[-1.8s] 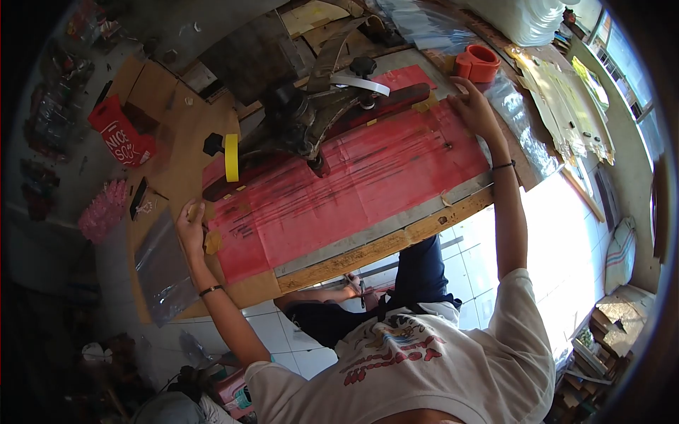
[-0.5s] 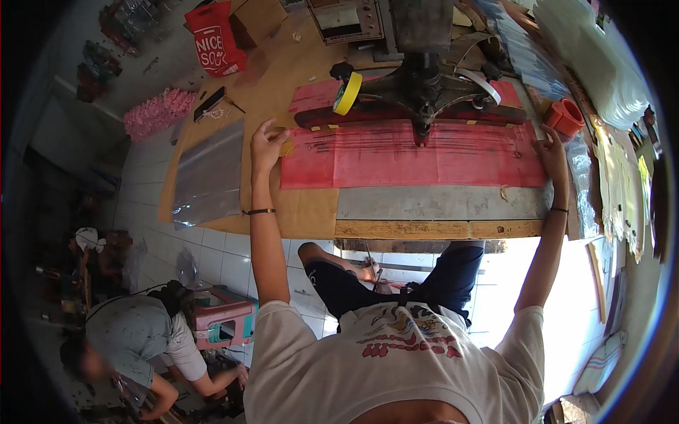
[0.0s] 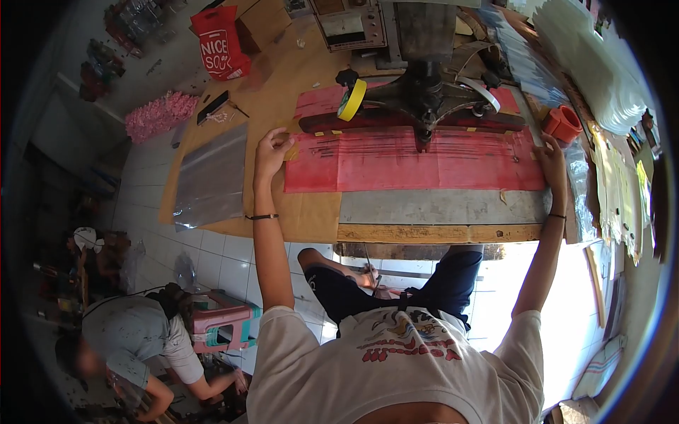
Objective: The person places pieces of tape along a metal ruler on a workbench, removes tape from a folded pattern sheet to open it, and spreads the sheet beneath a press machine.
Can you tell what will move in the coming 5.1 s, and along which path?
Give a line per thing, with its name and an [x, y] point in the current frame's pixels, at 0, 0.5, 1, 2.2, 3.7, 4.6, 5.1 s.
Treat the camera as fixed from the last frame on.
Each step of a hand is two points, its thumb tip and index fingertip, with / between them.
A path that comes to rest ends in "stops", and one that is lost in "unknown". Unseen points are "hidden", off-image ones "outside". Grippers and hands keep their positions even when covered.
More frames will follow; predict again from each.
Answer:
red pattern sheet: [414, 148] [406, 165] [422, 183] stops
left hand: [293, 140]/[286, 128] [292, 153]/[287, 131] [290, 154]/[285, 135] [300, 155]/[296, 139] stops
right hand: [536, 148]/[541, 135] [536, 164]/[537, 151] [530, 161]/[535, 147] [535, 155]/[541, 146] [537, 160]/[541, 153] [532, 158]/[535, 140] [525, 146]/[528, 131]

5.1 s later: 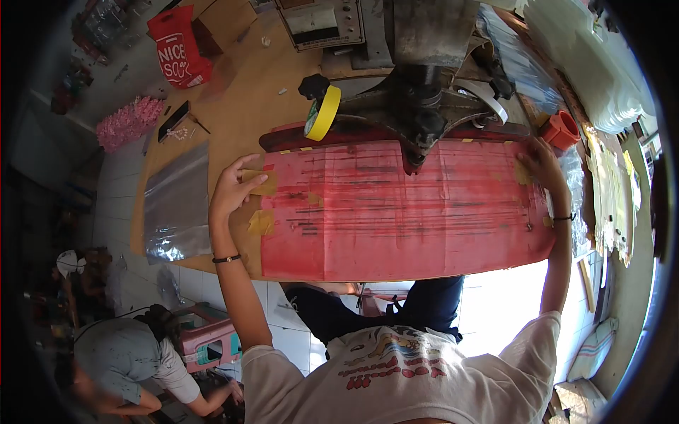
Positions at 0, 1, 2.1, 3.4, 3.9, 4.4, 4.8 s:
red pattern sheet: [408, 205] [409, 205] [407, 204] [415, 197] [410, 198] [404, 189] [405, 197]
left hand: [266, 176]/[258, 157] [266, 160]/[250, 133] [268, 148]/[265, 130] [268, 148]/[262, 144] [270, 148]/[262, 151] [271, 139]/[264, 142] [272, 141]/[253, 154]
right hand: [522, 156]/[525, 139] [524, 138]/[531, 120] [529, 129]/[531, 112] [527, 134]/[528, 121] [529, 138]/[525, 126] [525, 130]/[521, 126] [520, 126]/[522, 123]

